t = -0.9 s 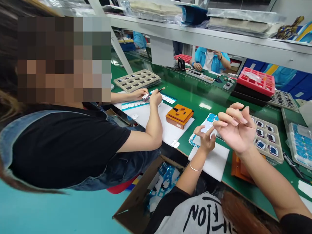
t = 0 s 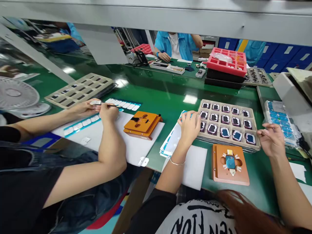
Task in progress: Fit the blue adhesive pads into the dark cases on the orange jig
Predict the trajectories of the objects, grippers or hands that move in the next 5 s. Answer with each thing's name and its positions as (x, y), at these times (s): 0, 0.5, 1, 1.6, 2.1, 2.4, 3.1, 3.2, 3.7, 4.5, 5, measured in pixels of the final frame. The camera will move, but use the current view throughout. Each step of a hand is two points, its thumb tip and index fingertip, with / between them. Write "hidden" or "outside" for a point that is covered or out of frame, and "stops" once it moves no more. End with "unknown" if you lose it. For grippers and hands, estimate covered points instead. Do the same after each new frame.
purple watch case with white rim: (212, 129) (212, 129) (218, 129) (246, 151) (241, 156) (241, 159) (231, 159) (231, 158) (230, 159) (241, 157) (234, 156)
blue adhesive pad: (230, 162) (230, 162) (230, 162) (230, 162) (230, 162) (230, 162) (230, 162) (230, 162) (230, 162) (239, 158) (233, 157)
left hand: (199, 117)/(200, 115) (215, 140)/(212, 135) (219, 137)/(218, 126) (236, 170)/(241, 148) (231, 186)/(232, 167) (226, 180)/(230, 167) (229, 168)/(228, 152) (230, 168)/(228, 151) (230, 170)/(227, 152) (233, 170)/(232, 144) (231, 161)/(231, 158)
right hand: (263, 132)/(270, 129) (243, 140)/(244, 134) (241, 143)/(241, 137) (238, 162)/(242, 150) (241, 165)/(238, 153) (242, 166)/(238, 153) (234, 164)/(232, 156) (234, 165)/(231, 157) (233, 166)/(232, 159) (236, 170)/(240, 151) (230, 163)/(232, 148)

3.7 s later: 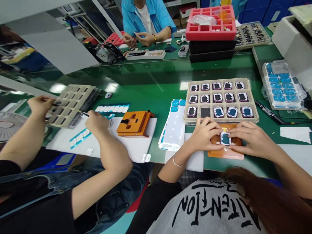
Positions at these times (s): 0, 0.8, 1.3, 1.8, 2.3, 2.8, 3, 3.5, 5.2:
purple watch case with white rim: (225, 139) (233, 136) (226, 136) (225, 133) (226, 131) (219, 132) (218, 135) (218, 131) hidden
blue adhesive pad: (225, 139) (233, 136) (228, 137) (230, 136) (231, 137) (259, 122) (253, 123) (243, 128) hidden
left hand: (228, 149)/(224, 131) (227, 150)/(225, 123) (224, 142)/(227, 138) (226, 143)/(224, 134) (226, 141)/(230, 124) (214, 134)/(226, 121) (213, 136)/(225, 123) (212, 136)/(222, 119) (168, 191)/(167, 186)
right hand: (230, 144)/(229, 137) (231, 149)/(233, 129) (225, 143)/(225, 128) (230, 139)/(233, 139) (231, 140)/(235, 144) (257, 125)/(264, 124) (252, 127)/(259, 123) (244, 130)/(246, 132) (113, 154)/(119, 139)

